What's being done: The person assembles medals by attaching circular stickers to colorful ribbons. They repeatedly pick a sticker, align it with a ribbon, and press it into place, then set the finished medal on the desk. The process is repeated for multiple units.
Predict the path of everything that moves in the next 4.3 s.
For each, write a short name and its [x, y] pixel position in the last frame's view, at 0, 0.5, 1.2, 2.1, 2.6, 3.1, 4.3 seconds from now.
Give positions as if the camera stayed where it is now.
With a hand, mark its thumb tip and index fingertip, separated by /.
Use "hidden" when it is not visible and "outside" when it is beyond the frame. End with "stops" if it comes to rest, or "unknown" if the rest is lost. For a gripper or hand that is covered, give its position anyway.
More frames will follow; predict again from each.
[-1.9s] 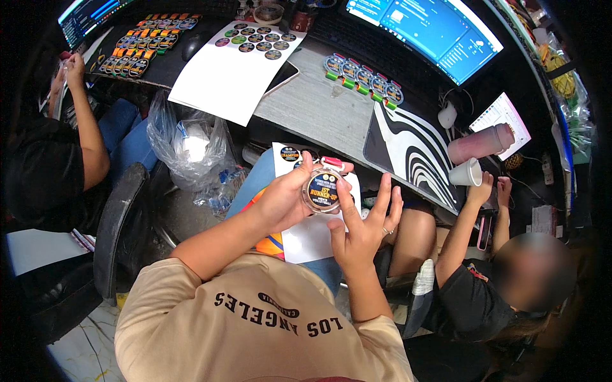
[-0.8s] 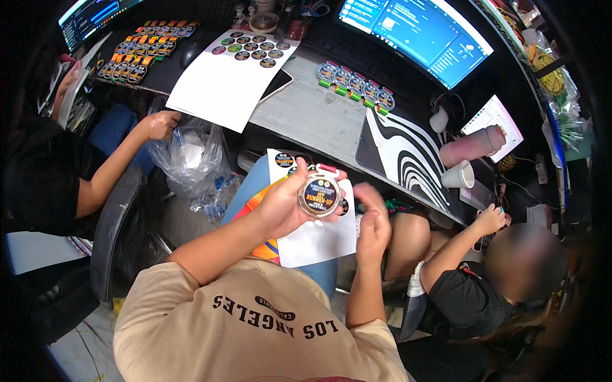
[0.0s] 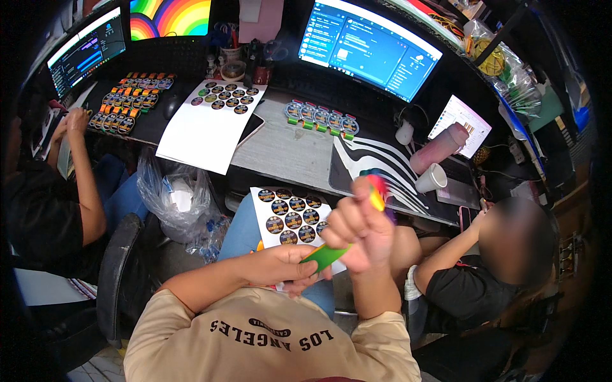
silver medal with rainbow ribbon: [281, 286] [266, 290] [270, 277] [280, 262] [287, 241] [291, 247] [320, 259]
left hand: [311, 268]/[327, 278] [360, 244]/[371, 253] [347, 220]/[363, 234] [343, 217]/[342, 204] [339, 200]/[352, 169] [329, 173]/[333, 145] [307, 192]/[334, 212]
right hand: [372, 195]/[362, 198] [464, 166]/[454, 164] [352, 205]/[354, 201] [325, 216]/[330, 215] [299, 230]/[297, 223] [298, 230]/[302, 224] [357, 219]/[358, 222]

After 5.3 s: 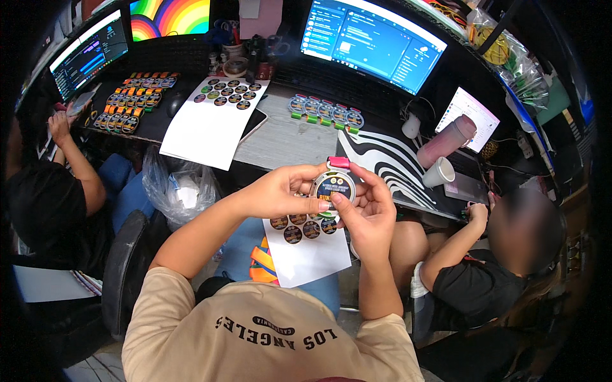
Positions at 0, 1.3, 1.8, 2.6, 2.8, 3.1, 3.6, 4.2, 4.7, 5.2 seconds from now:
silver medal with rainbow ribbon: [334, 190] [370, 124] stops
left hand: [325, 208]/[336, 175] [375, 166]/[373, 146] [376, 162]/[371, 141] [376, 162]/[370, 141] [376, 162]/[369, 141] [375, 162]/[369, 143] [332, 227]/[332, 215] [260, 253]/[253, 248] [246, 269]/[245, 262] [229, 241]/[242, 233]
right hand: [335, 198]/[349, 167] [375, 130]/[378, 126] [372, 130]/[374, 125] [370, 129]/[373, 125] [370, 128]/[373, 125] [373, 125]/[376, 125] [381, 169]/[384, 165] [304, 262]/[306, 254] [304, 257]/[305, 248] [275, 267]/[257, 249]

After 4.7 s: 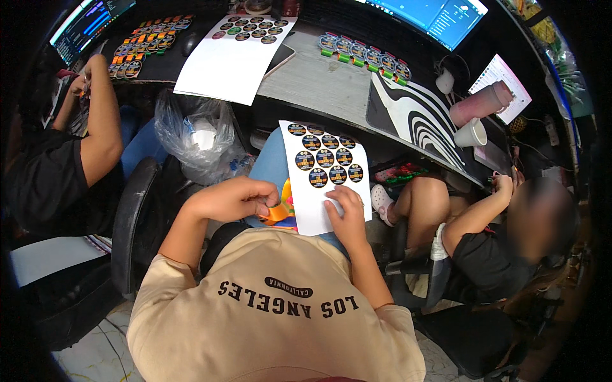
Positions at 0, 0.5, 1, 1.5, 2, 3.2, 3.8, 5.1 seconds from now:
silver medal with rainbow ribbon: [276, 212] [276, 210] [275, 187] [250, 171] [282, 167] [312, 173] [301, 166] [316, 159]
round black runner-up sticker: [355, 173] [355, 173] [355, 173] [355, 173] [353, 174] [353, 175] [354, 175] [329, 171]
left hand: [267, 214]/[265, 206] [252, 180]/[266, 172] [272, 181]/[289, 183] [241, 159]/[247, 161] [275, 158]/[281, 164] [306, 163]/[314, 167] [296, 154]/[304, 155] [294, 137]/[325, 137]
right hand: [328, 203]/[330, 194] [299, 212]/[280, 192] [289, 202]/[285, 199] [344, 178]/[352, 169] [353, 174]/[357, 170] [355, 171]/[358, 170] [359, 179]/[361, 178] [345, 179]/[351, 161]

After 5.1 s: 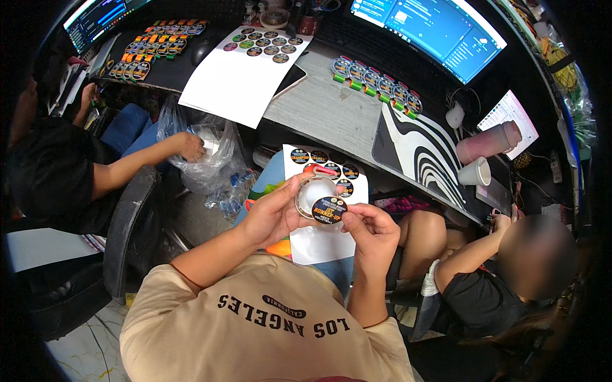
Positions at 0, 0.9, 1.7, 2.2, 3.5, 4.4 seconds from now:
silver medal with rainbow ribbon: [317, 197] [318, 201] [318, 200] [319, 200] [321, 198] [313, 183]
round black runner-up sticker: [329, 210] [320, 204] [319, 202] [320, 202] [321, 200] [312, 183]
right hand: [344, 218]/[352, 201] [336, 210]/[352, 192] [336, 205]/[353, 192] [338, 205]/[355, 194] [333, 203]/[348, 196] [313, 222]/[317, 197]

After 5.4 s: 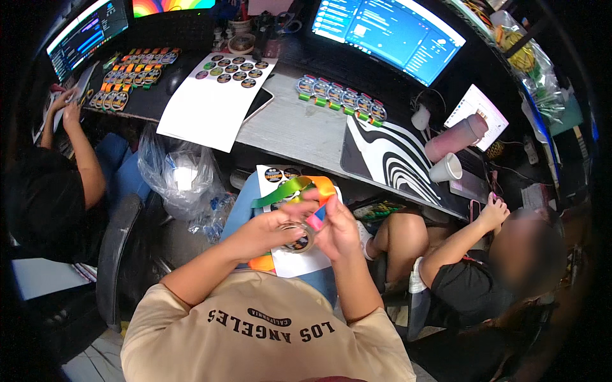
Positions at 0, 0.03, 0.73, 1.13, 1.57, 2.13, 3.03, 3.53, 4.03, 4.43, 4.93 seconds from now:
silver medal with rainbow ribbon: [296, 238] [292, 239] [288, 236] [259, 250] [270, 271] [284, 263] [285, 236] [306, 236] [302, 232] [310, 233] [298, 229]
left hand: [299, 230]/[308, 222] [297, 232]/[304, 227] [291, 230]/[300, 226] [259, 258]/[262, 256] [324, 253]/[328, 273] [371, 215]/[375, 233] [355, 238]/[372, 204] [357, 195]/[386, 160] [354, 185]/[376, 163] [359, 199]/[385, 176] [364, 189]/[382, 160]
right hand: [343, 196]/[303, 192] [353, 194]/[318, 187] [335, 198]/[308, 200] [448, 184]/[440, 187] [439, 184]/[418, 187] [410, 208]/[451, 157] [353, 194]/[357, 193] [319, 226]/[319, 207] [302, 231]/[311, 213] [303, 230]/[312, 211] [305, 224]/[308, 216]

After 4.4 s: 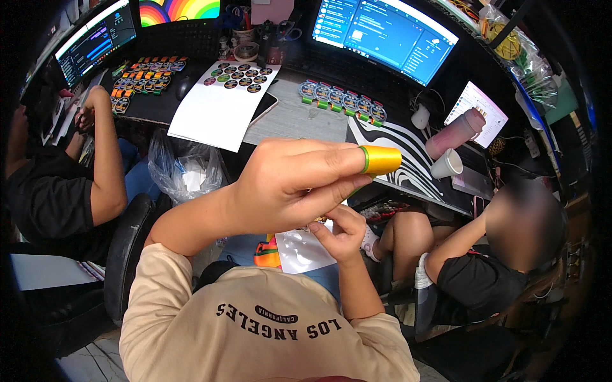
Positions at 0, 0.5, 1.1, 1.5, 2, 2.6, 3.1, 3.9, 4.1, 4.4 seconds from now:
silver medal with rainbow ribbon: [312, 223] [301, 220] [309, 226] [304, 218] [383, 239] [329, 196] [330, 187] [397, 132] [393, 125] [390, 124]
round black runner-up sticker: hidden hidden hidden hidden [383, 239] [329, 196] [330, 187] [397, 132] [393, 125] [390, 124]
left hand: [354, 184]/[375, 160] [357, 173]/[370, 144] [327, 138]/[348, 111] [319, 149]/[344, 157] [300, 187]/[336, 206] [329, 201]/[337, 162] [319, 203]/[332, 164] [374, 167]/[381, 152] [389, 166]/[392, 147] [395, 161]/[397, 141]
right hand: [307, 226]/[315, 207] [309, 220]/[311, 212] [317, 211]/[325, 204] [326, 211]/[322, 206] [366, 224]/[368, 226] [343, 200]/[358, 169] [340, 185]/[354, 161] [400, 130]/[407, 127] [398, 123]/[402, 120] [394, 122]/[396, 118]

